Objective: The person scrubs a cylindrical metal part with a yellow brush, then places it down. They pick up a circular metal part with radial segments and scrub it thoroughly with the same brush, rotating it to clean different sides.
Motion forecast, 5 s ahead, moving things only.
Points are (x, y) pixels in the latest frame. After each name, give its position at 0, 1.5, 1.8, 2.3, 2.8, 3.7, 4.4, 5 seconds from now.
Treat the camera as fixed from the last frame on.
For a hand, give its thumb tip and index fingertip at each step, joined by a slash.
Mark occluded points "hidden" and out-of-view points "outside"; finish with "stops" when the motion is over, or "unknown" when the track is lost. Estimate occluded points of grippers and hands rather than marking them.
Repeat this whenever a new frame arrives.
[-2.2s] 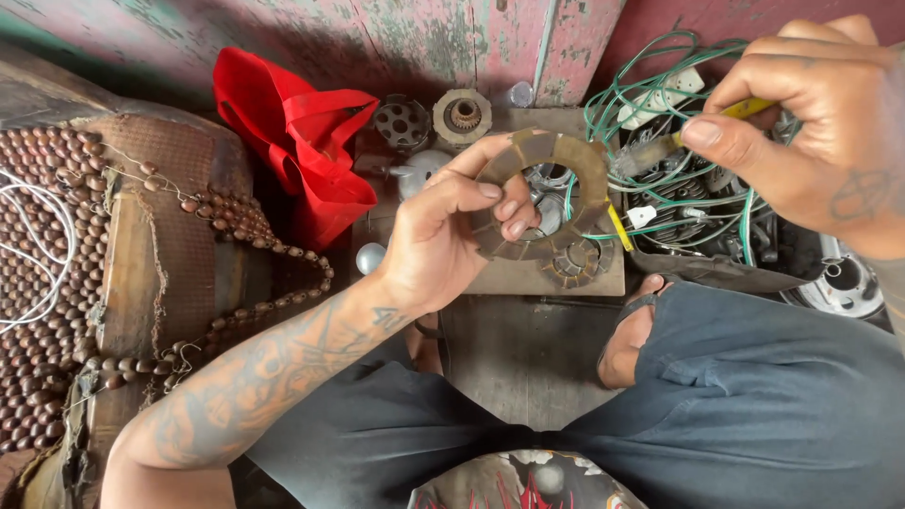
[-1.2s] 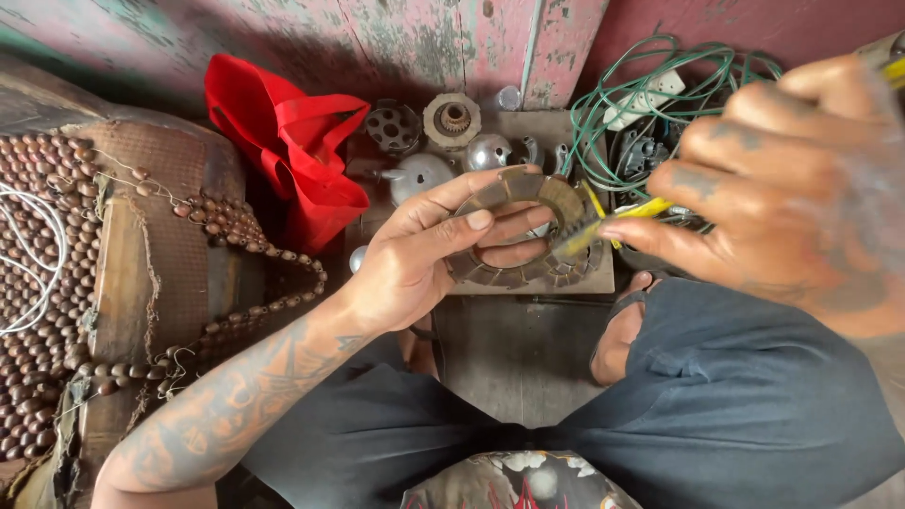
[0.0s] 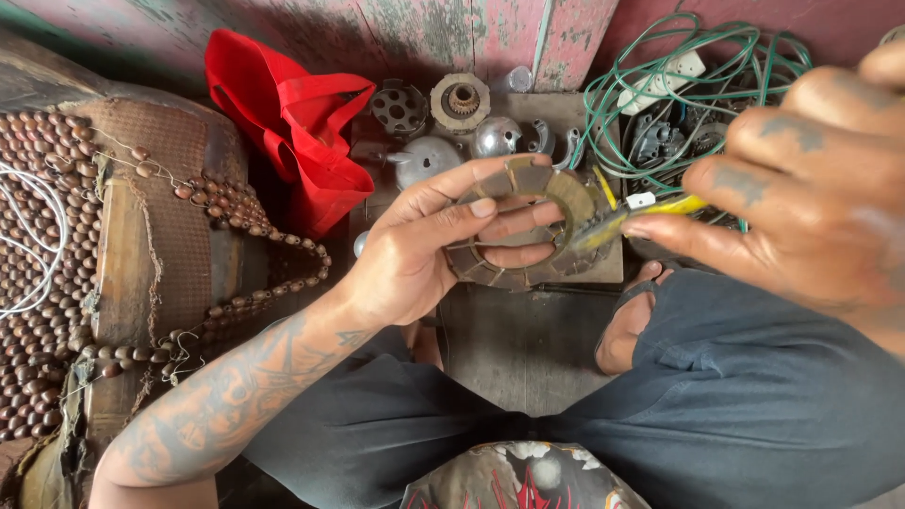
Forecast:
segmented metal clutch ring: (520, 226) (530, 272) (528, 268) (521, 262) (508, 238) (515, 236) (511, 243) (520, 240)
yellow-handled brush: (686, 205) (661, 222) (664, 218) (677, 215) (672, 216) (673, 233) (666, 238) (678, 237)
left hand: (494, 211)/(538, 168) (516, 240)/(563, 217) (508, 237)/(554, 210) (499, 234)/(544, 206) (474, 211)/(522, 174) (482, 208)/(533, 169) (474, 218)/(525, 172) (479, 214)/(533, 170)
right hand: (616, 235)/(710, 198) (607, 230)/(706, 190) (602, 240)/(702, 198) (614, 245)/(704, 204) (602, 254)/(703, 214) (625, 270)/(712, 213) (618, 268)/(707, 212) (627, 274)/(714, 216)

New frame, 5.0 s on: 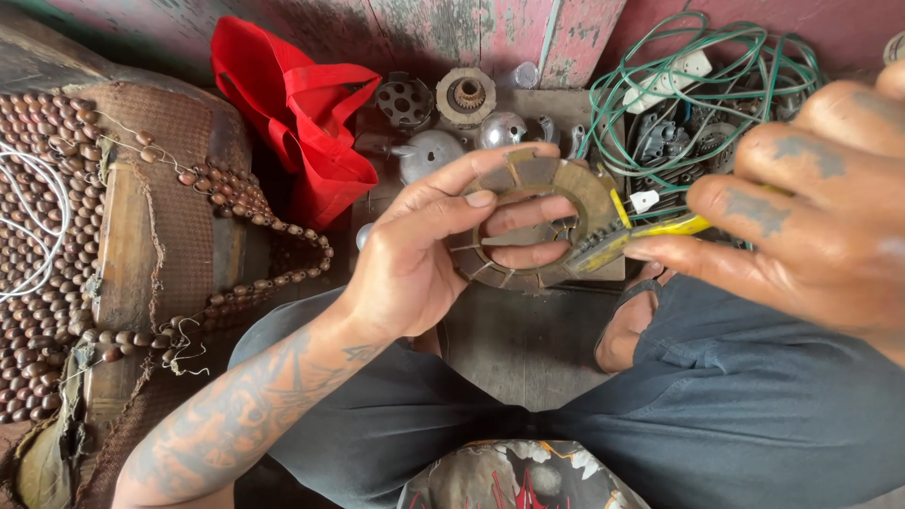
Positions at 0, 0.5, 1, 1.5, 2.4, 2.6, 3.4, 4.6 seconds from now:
segmented metal clutch ring: (530, 223) (534, 216) (536, 216) (547, 216) (536, 231) (544, 241) (556, 259) (557, 253)
yellow-handled brush: (689, 225) (682, 223) (681, 222) (695, 210) (721, 198) (686, 223) (726, 192) (702, 213)
left hand: (490, 196)/(544, 154) (498, 193)/(546, 154) (496, 191)/(547, 149) (505, 187)/(557, 147) (487, 195)/(530, 152) (500, 202)/(542, 163) (512, 223)/(560, 190) (533, 221)/(588, 191)
right hand: (636, 262)/(725, 205) (643, 257)/(729, 207) (632, 255)/(734, 207) (614, 229)/(743, 206) (633, 227)/(764, 199) (610, 239)/(746, 208) (629, 234)/(752, 193) (627, 221)/(760, 194)

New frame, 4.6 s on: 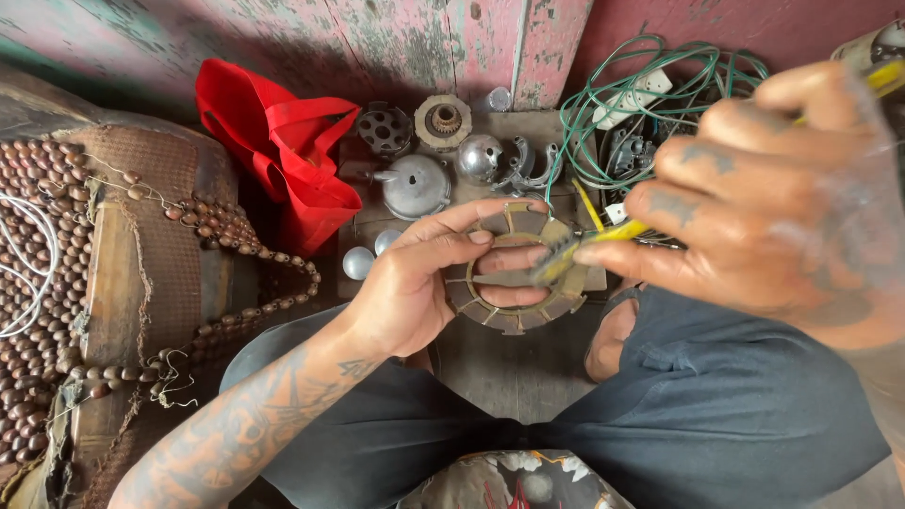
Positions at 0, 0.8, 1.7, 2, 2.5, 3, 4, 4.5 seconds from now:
segmented metal clutch ring: (515, 269) (493, 225) (480, 212) (474, 203) (473, 199) (486, 215) (508, 244) (497, 236)
yellow-handled brush: (636, 226) (635, 205) (634, 199) (661, 178) (648, 189) (656, 185) (626, 207) (648, 181)
left hand: (489, 241)/(540, 210) (438, 219)/(482, 163) (410, 218)/(457, 152) (403, 215)/(452, 143) (403, 207)/(452, 139) (423, 214)/(473, 155) (459, 232)/(520, 188) (446, 225)/(500, 185)
right hand: (572, 236)/(686, 206) (571, 244)/(647, 192) (580, 221)/(660, 195) (604, 207)/(675, 180) (607, 216)/(680, 178) (621, 213)/(703, 169) (584, 232)/(672, 185) (602, 227)/(674, 174)

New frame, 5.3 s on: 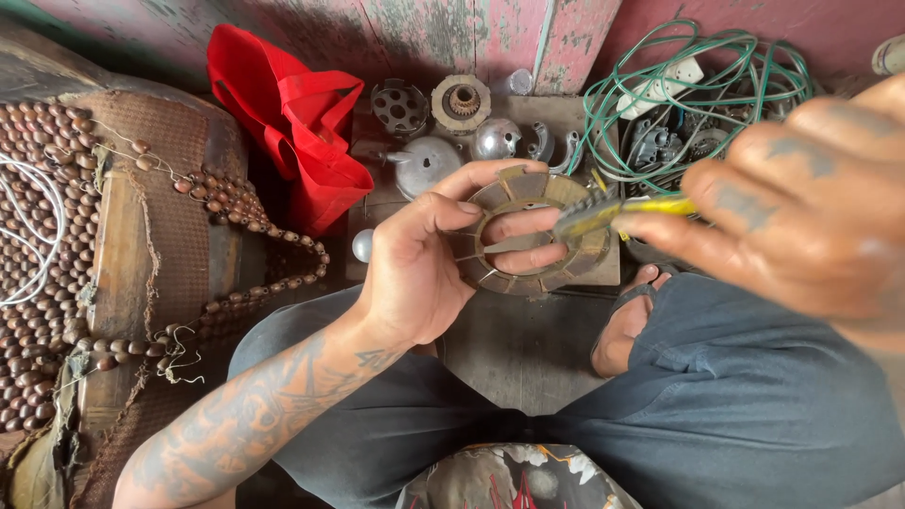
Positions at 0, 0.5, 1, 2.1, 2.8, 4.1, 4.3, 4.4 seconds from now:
segmented metal clutch ring: (530, 233) (529, 232) (515, 223) (501, 198) (532, 163) (562, 146) stops
yellow-handled brush: (673, 206) (673, 198) (668, 198) (705, 133) (682, 93) (650, 122) (634, 133) (596, 170)
left hand: (469, 216)/(532, 172) (471, 216)/(528, 180) (451, 211)/(511, 168) (435, 182)/(487, 136) (446, 163)/(504, 118) (522, 214)/(518, 121) (526, 220)/(522, 127) (527, 219)/(521, 128)
right hand: (626, 231)/(729, 190) (610, 223)/(727, 200) (594, 223)/(712, 208) (655, 146)/(724, 139) (599, 161)/(662, 135) (650, 153)/(638, 80) (630, 169)/(607, 89) (605, 192)/(580, 120)

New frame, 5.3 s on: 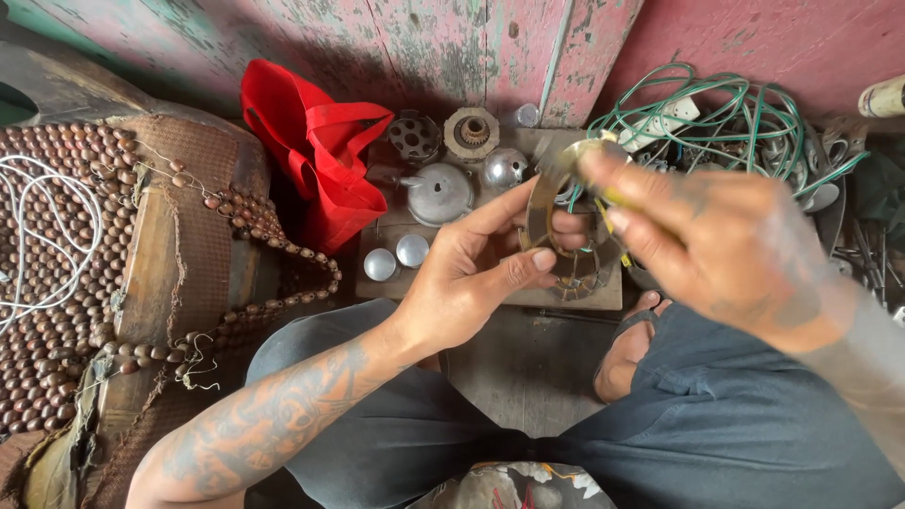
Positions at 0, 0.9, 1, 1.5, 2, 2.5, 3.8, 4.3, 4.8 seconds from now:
segmented metal clutch ring: (580, 215) (570, 194) (573, 183) (571, 192) (575, 196) (568, 192) (567, 200) (570, 206) (571, 196)
yellow-handled brush: (611, 209) (647, 174) (598, 227) (638, 188) (585, 239) (592, 222) (588, 236) (645, 181) (580, 239)
left hand: (547, 258)/(556, 185) (537, 252)/(529, 172) (533, 249)/(523, 172) (534, 250)/(523, 174) (533, 249)/(522, 179) (535, 247)/(524, 178) (534, 249)/(522, 178) (539, 247)/(532, 183) (535, 245)/(523, 173)
right hand: (619, 218)/(592, 163) (633, 195)/(611, 145) (602, 223)/(575, 179) (615, 202)/(591, 155) (599, 239)/(561, 198) (597, 219)/(565, 182) (592, 229)/(560, 194) (615, 190)/(587, 147) (579, 234)/(547, 193)

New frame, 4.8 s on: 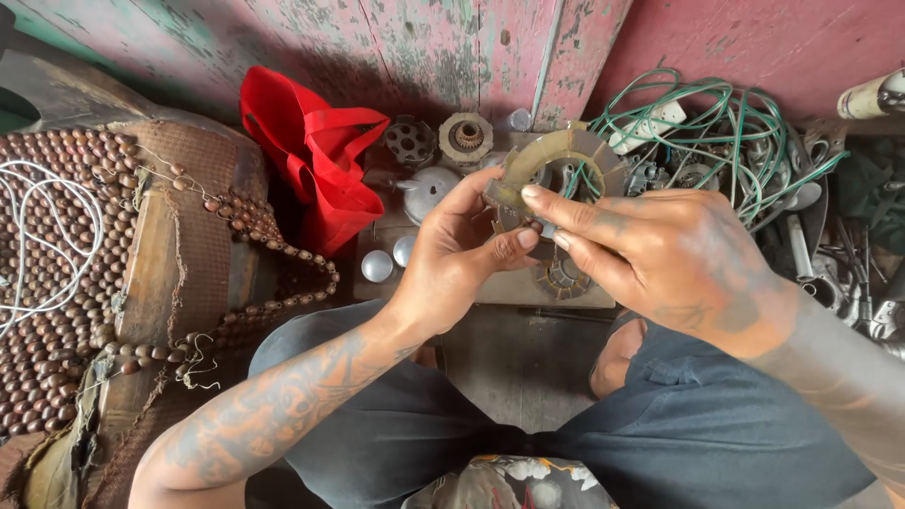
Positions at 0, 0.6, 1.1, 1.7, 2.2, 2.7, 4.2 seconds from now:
segmented metal clutch ring: (563, 189) (556, 192) (547, 201) (552, 206) (546, 202) (549, 202) (545, 211)
yellow-handled brush: (571, 229) (561, 231) (592, 183) (572, 220) (593, 181) (568, 219) (575, 208)
left hand: (529, 237)/(517, 168) (525, 231)/(513, 168) (521, 231)/(505, 177) (523, 236)/(508, 179) (521, 241)/(506, 173) (518, 241)/(504, 176) (524, 242)/(513, 195)
right hand: (570, 225)/(540, 186) (569, 218)/(533, 183) (593, 198)/(557, 153) (581, 219)/(541, 181) (586, 198)/(554, 154) (582, 217)/(542, 183) (582, 201)/(550, 162)

